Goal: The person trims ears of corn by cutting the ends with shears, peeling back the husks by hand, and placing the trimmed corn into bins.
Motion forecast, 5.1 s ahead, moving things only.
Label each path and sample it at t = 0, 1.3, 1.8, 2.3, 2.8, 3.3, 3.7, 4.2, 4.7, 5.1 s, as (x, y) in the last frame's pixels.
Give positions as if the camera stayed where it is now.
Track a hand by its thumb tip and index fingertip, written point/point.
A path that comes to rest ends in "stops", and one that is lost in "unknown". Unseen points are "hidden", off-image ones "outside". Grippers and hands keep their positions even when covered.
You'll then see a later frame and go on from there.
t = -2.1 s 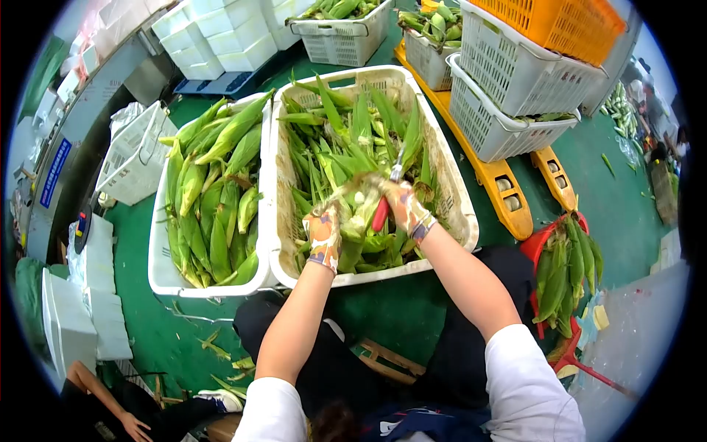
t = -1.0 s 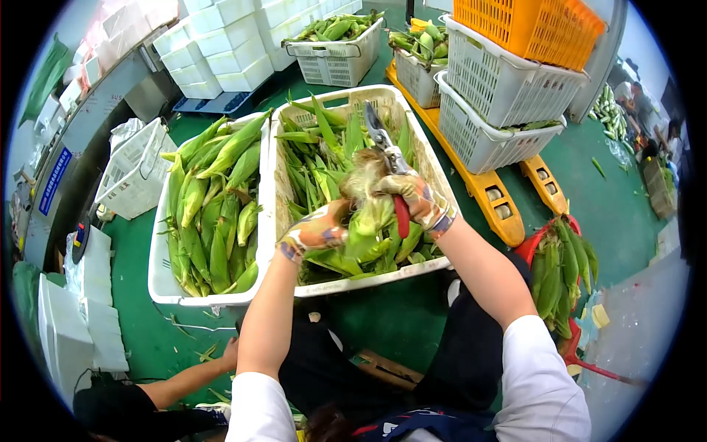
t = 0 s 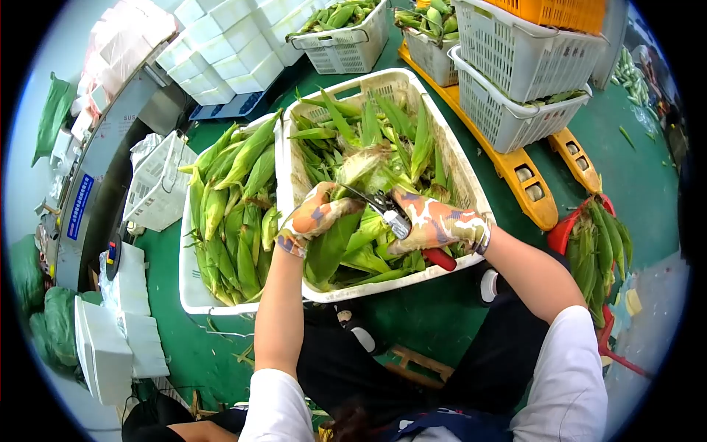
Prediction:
red-handled pruning shears: (398, 224) (398, 165) (392, 221) (412, 162) (386, 261) (394, 228) (389, 226) (374, 207) (392, 174) (323, 220)
ear of corn in green husk: (334, 234) (330, 235) (314, 239) (321, 236) (286, 213) (324, 228) (270, 216) (316, 214) (321, 188) (256, 270)
left hand: (338, 200)/(343, 187) (331, 193)/(322, 185) (287, 192)/(300, 186) (286, 180)/(294, 178) (211, 203)/(229, 198) (319, 319)/(330, 281) (187, 223)/(202, 215) (238, 184)/(258, 191) (243, 189)/(261, 168) (182, 278)/(196, 265)
right hand: (394, 251)/(401, 212) (400, 177)/(403, 172) (384, 237)/(397, 204) (409, 177)/(413, 172) (377, 272)/(366, 274) (378, 239)/(371, 245) (389, 239)/(394, 224) (390, 224)/(390, 198) (383, 181)/(395, 180) (333, 237)/(333, 213)

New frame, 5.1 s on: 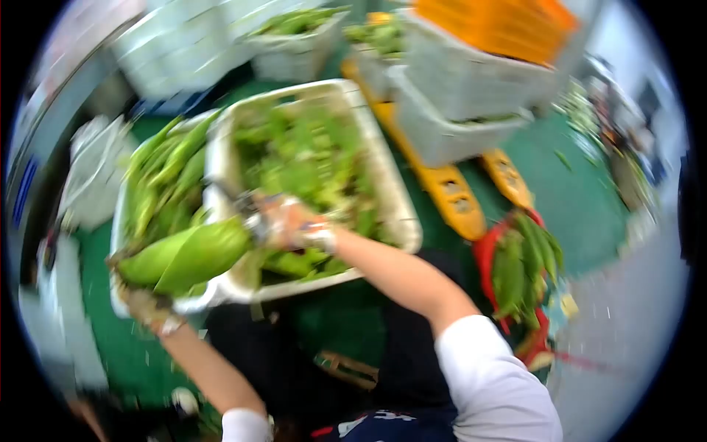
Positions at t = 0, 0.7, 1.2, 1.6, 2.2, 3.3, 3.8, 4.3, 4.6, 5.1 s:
red-handled pruning shears: (250, 214) (265, 227) (337, 299) (340, 173) (352, 222) (340, 164) (321, 187) (322, 176) (342, 188) (363, 174)
ear of corn in green husk: (186, 256) (197, 252) (87, 263) (184, 408) (199, 391) stops
ear of corn in green husk: hidden (173, 254) (173, 254) (173, 254) (173, 254) (304, 217) (334, 238) (330, 239) (297, 231) (308, 211)
left hand: (116, 264)/(129, 251) (113, 308)/(123, 300) (56, 290)/(64, 280) (153, 399)/(157, 402) (137, 348)/(130, 348) (298, 206)/(300, 169) (293, 216)/(298, 191) (300, 200)/(298, 190) (275, 188)/(273, 185) (289, 199)/(285, 201)
right hand: (259, 232)/(260, 209) (257, 218)/(237, 213) (301, 299)/(299, 273) (340, 185)/(339, 162) (341, 238)/(349, 210) (329, 193)/(344, 139) (327, 208)/(332, 175) (315, 192)/(330, 179) (323, 187)/(335, 175) (345, 185)/(332, 179)

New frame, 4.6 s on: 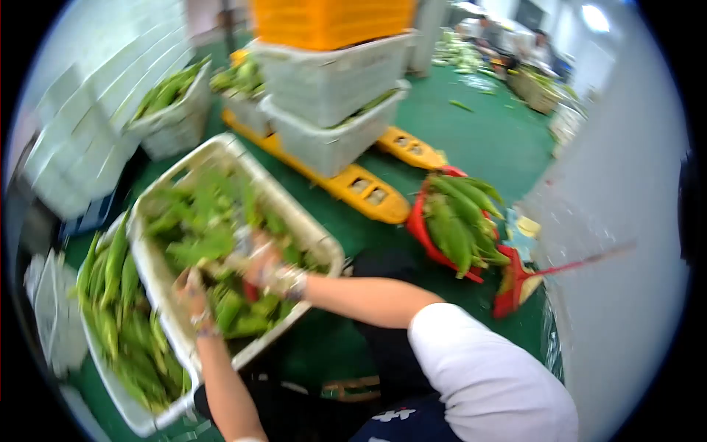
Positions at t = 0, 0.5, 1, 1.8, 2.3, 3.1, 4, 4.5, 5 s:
red-handled pruning shears: (244, 245) (249, 228) (238, 188) (252, 265) (266, 321) (258, 313) (225, 235) (230, 239) (264, 291)
ear of corn in green husk: (230, 298) (224, 281) (185, 297) (225, 338) (160, 304) (149, 321) (176, 280) (127, 427) outside
left hand: (194, 269)/(192, 266) (201, 279)/(200, 281) (175, 272)/(170, 260) (205, 290)/(214, 289) (116, 302)/(124, 301) (108, 328)/(114, 323) (143, 322)/(148, 308) unknown
right hand: (227, 253)/(233, 236) (240, 245)/(228, 244) (224, 235)/(220, 214) (264, 289)/(264, 277) (260, 339)/(268, 336) (262, 322)/(264, 311) (204, 243)/(213, 228) (221, 264)/(224, 237) (262, 308)/(255, 278)

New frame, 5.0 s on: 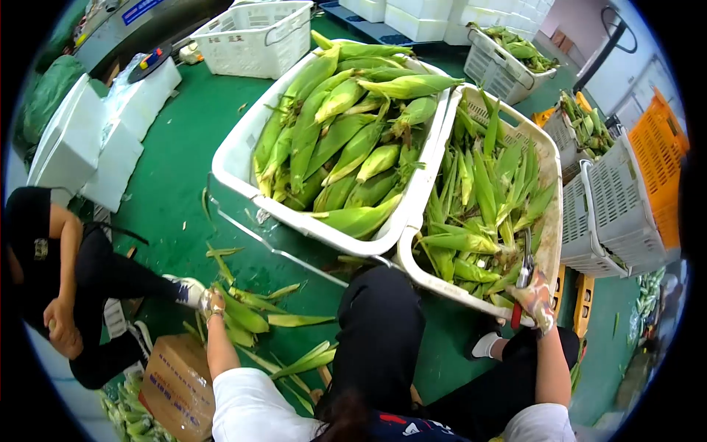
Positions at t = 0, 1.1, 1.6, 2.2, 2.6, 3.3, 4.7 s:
red-handled pruning shears: (524, 282) (585, 231) (584, 262) (612, 250) (577, 242) (589, 258) (623, 264)
ear of corn in green husk: (241, 312) (295, 325) stops
ear of corn with brown blemish: hidden (595, 214) (571, 252) (586, 249) (554, 276) (548, 259) (550, 246)
left hand: (213, 283)/(208, 284) (631, 194)/(603, 191) (573, 236)/(563, 206) (572, 257)/(577, 228) (561, 253)/(564, 242) (542, 214)/(539, 217) (584, 211)/(581, 176)
right hand: (508, 287)/(526, 266) (566, 249)/(591, 216) (577, 270)/(581, 245) (605, 245)/(617, 227) (569, 253)/(584, 231) (581, 251)/(582, 246) (613, 254)/(619, 248)

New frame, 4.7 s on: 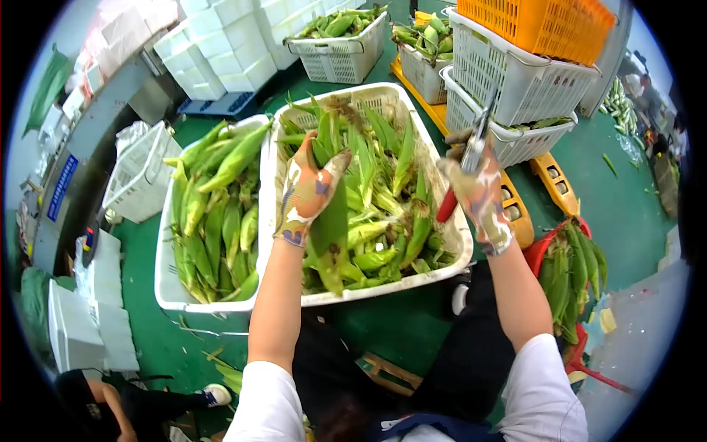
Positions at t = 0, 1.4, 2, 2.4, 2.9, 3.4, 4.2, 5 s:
red-handled pruning shears: (472, 157) (367, 260) (366, 248) (384, 223) (372, 201) (351, 207) (375, 231) (389, 231)
ear of corn with brown blemish: (329, 227) (285, 190) (288, 203) (277, 210) (300, 205) (269, 209) (222, 305) (231, 382)
left hand: (348, 163)/(322, 136) (216, 182)/(229, 178) (216, 202)/(224, 195) (206, 196)/(219, 194) (239, 193)/(253, 192) (195, 209)/(210, 205) (168, 320)/(178, 318) (215, 387)/(218, 391)
right hand: (439, 161)/(449, 146) (348, 277)/(367, 253) (355, 251)/(358, 257) (378, 238)/(393, 215) (348, 207)/(364, 186) (331, 217)/(351, 190) (343, 225)/(367, 200) (380, 249)/(396, 229)

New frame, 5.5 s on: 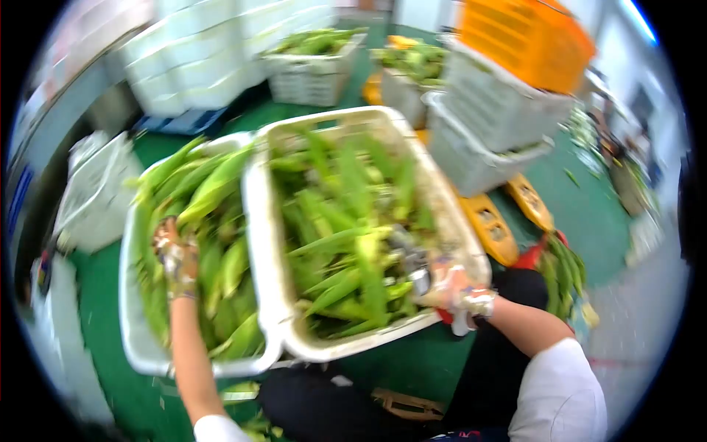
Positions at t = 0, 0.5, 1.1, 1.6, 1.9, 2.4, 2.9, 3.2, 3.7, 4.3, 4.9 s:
red-handled pruning shears: (420, 276) (445, 221) (481, 191) (455, 212) (479, 227) (502, 217) (499, 237) (460, 274) (451, 234) (416, 294) (435, 271)
ear of corn in green husk: (215, 186) (259, 157) (458, 246) (433, 272) (425, 268) (441, 258) (376, 267) (376, 300) (352, 304) (326, 227) (281, 238)
left hand: (187, 239)/(169, 226) (247, 202)/(229, 181) (443, 245)/(421, 204) (428, 242)/(422, 223) (382, 219)/(374, 220) (426, 249)/(396, 208) (395, 214)/(360, 183) (409, 257)/(380, 232) (370, 244)/(341, 225) (228, 225)/(244, 213) (206, 244)/(221, 228)
right hand: (414, 296)/(430, 270) (433, 236)/(443, 212) (469, 208)/(467, 180) (442, 224)/(448, 198) (457, 233)/(464, 221) (484, 226)/(468, 229) (482, 257)/(486, 213) (458, 303)/(452, 253) (443, 260)/(442, 250) (406, 316)/(414, 292) (437, 293)/(429, 281)

